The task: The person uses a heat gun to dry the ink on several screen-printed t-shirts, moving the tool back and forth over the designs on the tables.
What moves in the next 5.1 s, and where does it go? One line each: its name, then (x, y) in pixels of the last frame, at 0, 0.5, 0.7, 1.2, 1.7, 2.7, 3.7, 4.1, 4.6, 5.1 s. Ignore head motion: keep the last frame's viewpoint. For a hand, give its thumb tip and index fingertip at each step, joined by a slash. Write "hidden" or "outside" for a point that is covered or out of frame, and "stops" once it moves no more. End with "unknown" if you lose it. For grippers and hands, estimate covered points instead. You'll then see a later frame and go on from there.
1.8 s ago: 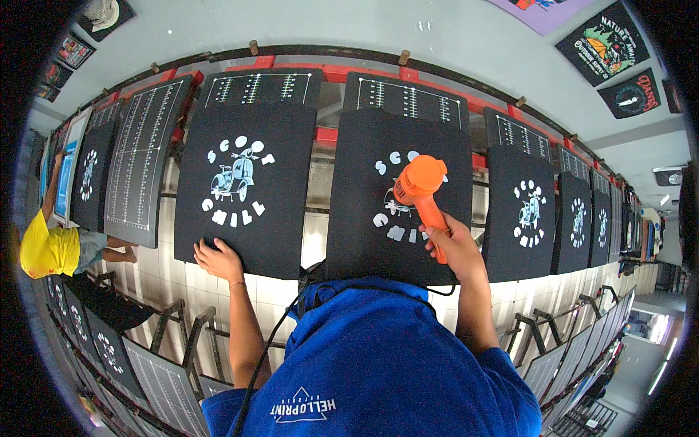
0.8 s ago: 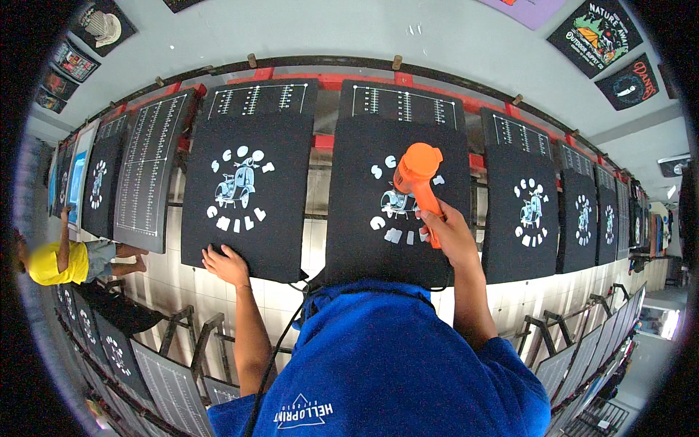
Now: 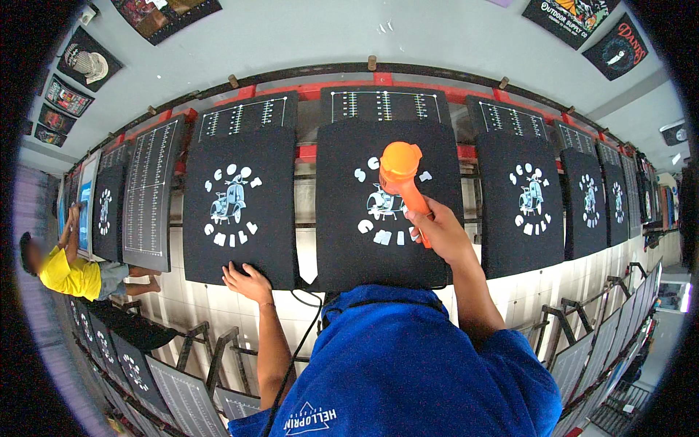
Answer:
orange heat gun: (402, 178) (404, 196) (415, 198) (429, 183) (435, 190) (423, 160) (254, 193) (202, 161) (205, 167) (204, 169)
left hand: (244, 266)/(230, 264) (243, 265)/(230, 264) (243, 265)/(230, 263) (243, 266)/(229, 264) (243, 266)/(229, 264) (246, 265)/(230, 262) (238, 283)/(248, 277) (205, 270)/(212, 264) (200, 267)/(205, 260) (208, 258)/(207, 245)
right hand: (410, 212)/(408, 206) (418, 231)/(413, 220) (428, 231)/(424, 220) (438, 214)/(433, 207) (444, 223)/(438, 215) (431, 192)/(425, 183) (260, 239)/(267, 225) (203, 191)/(215, 197) (207, 197)/(216, 203) (205, 200)/(214, 207)

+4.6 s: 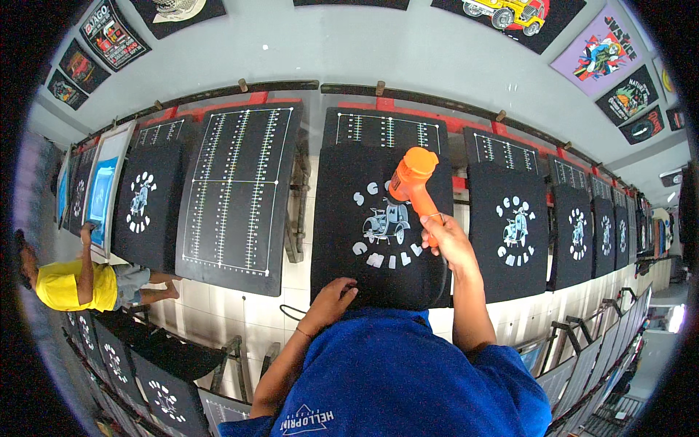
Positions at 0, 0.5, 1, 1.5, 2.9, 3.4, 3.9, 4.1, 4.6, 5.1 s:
orange heat gun: (414, 184) (413, 185) (417, 186) (426, 191) (418, 217) (423, 216) (424, 209) (421, 203) (418, 188) (408, 190)
left hand: (355, 292)/(354, 282) (347, 279)/(338, 264) (354, 280)/(343, 256) (356, 281)/(343, 257) unknown
right hand: (422, 217)/(422, 224) (417, 221)/(419, 228) (423, 220)/(423, 227) (429, 227)/(429, 233) (428, 255)/(429, 259) (432, 254)/(433, 260) (432, 246)/(432, 253) (429, 240)/(429, 246) (425, 223)/(424, 229) (420, 226)/(420, 231)

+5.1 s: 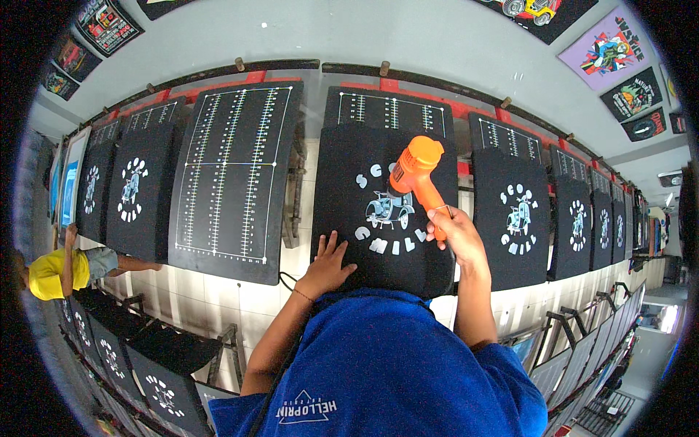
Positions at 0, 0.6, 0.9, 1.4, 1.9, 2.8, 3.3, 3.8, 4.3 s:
orange heat gun: (416, 174) (416, 188) (423, 191) (411, 203) (412, 213) (403, 197) (399, 189) (389, 194) (381, 204)
right hand: (428, 211)/(428, 217) (428, 229)/(428, 232) (429, 234)/(428, 237) (414, 244)/(415, 248) (416, 257)/(416, 259) (411, 239)/(410, 242) (406, 230)/(406, 236) (396, 238)/(397, 241) (392, 249)/(394, 250)

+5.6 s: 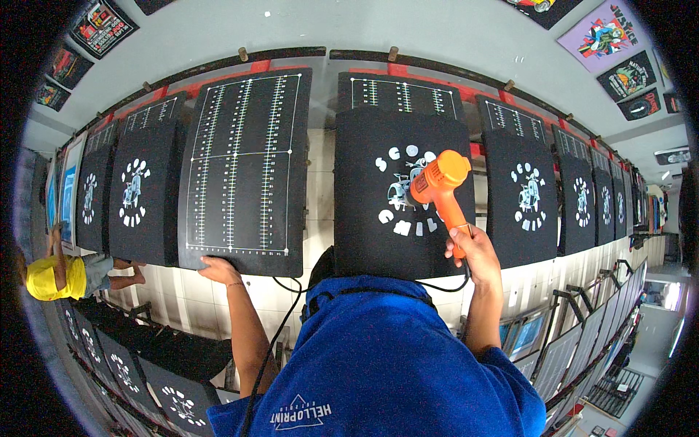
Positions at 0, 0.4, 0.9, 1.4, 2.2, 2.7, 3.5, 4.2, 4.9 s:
orange heat gun: (440, 187) (423, 179) (415, 174) (434, 164) (462, 184) (462, 182) (462, 156) (438, 151) (387, 164)
left hand: (201, 257)/(202, 267) (200, 257)/(201, 267) (200, 257)/(201, 266) (200, 257)/(201, 269) (200, 256)/(202, 268) (200, 258)/(202, 268) (200, 256)/(201, 268) (201, 256)/(200, 267) (119, 366)/(125, 349)
right hand: (450, 229)/(447, 232) (433, 224)/(431, 227) (429, 219)/(428, 223) (440, 206)/(438, 212) (461, 225)/(458, 229) (463, 221)/(460, 226) (458, 191)/(455, 197) (440, 191)/(437, 195) (384, 212)/(381, 203)

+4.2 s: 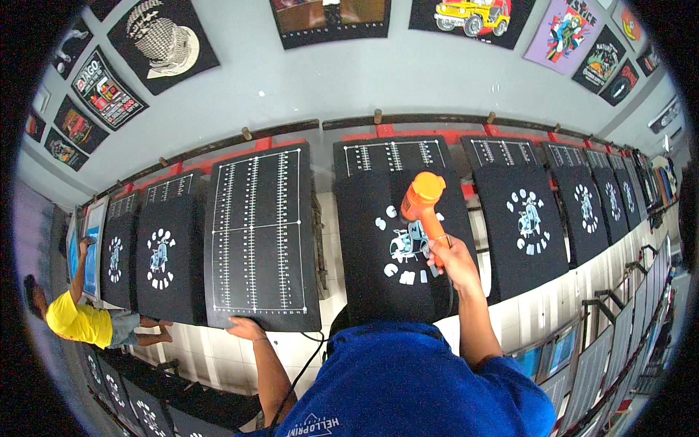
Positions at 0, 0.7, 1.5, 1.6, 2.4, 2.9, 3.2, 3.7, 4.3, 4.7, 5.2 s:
orange heat gun: (424, 205) (378, 227) (142, 259) (137, 251) (132, 233) (131, 234) (133, 234) (136, 232) (136, 235) (135, 238) (136, 244)
left hand: (228, 317)/(227, 327) (154, 400)/(161, 386) outside (122, 434)/(126, 433) (69, 331)/(72, 329) (68, 333)/(70, 334) (84, 305)/(89, 303) (144, 279)/(141, 268) (148, 277)/(145, 269) stops
right hand: (430, 241)/(430, 245) (380, 268)/(378, 261) (150, 283)/(155, 281) (145, 275)/(151, 274) (132, 254)/(139, 256) (131, 255)/(137, 258) (133, 256)/(139, 259) (135, 253)/(142, 256) (135, 258)/(141, 262) (134, 261)/(140, 266) (134, 267)/(141, 271)

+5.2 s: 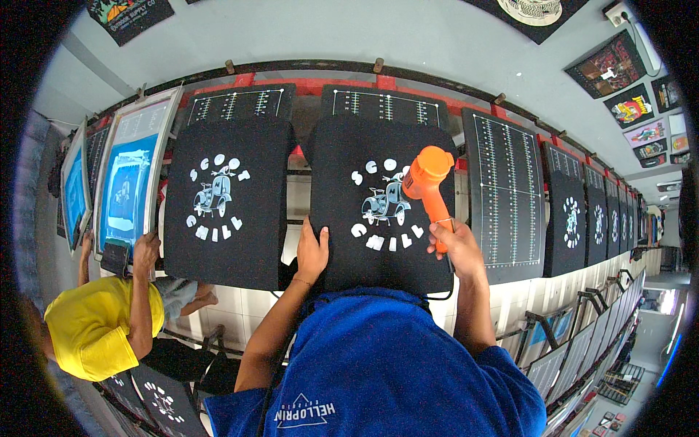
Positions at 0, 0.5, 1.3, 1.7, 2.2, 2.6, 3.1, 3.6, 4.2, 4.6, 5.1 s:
orange heat gun: (428, 182) (419, 197) (433, 197) (426, 183) (416, 170) (407, 176) (418, 187) (405, 186) (397, 183) (404, 194) (392, 197)
right hand: (433, 224)/(433, 229) (428, 242)/(429, 245) (440, 239)/(440, 243) (434, 225)/(433, 229) (425, 211)/(424, 215) (420, 217)/(420, 220) (430, 231)/(430, 236) (417, 230)/(417, 233) (412, 227)/(412, 229) (419, 239)/(418, 241) (409, 243)/(409, 244)

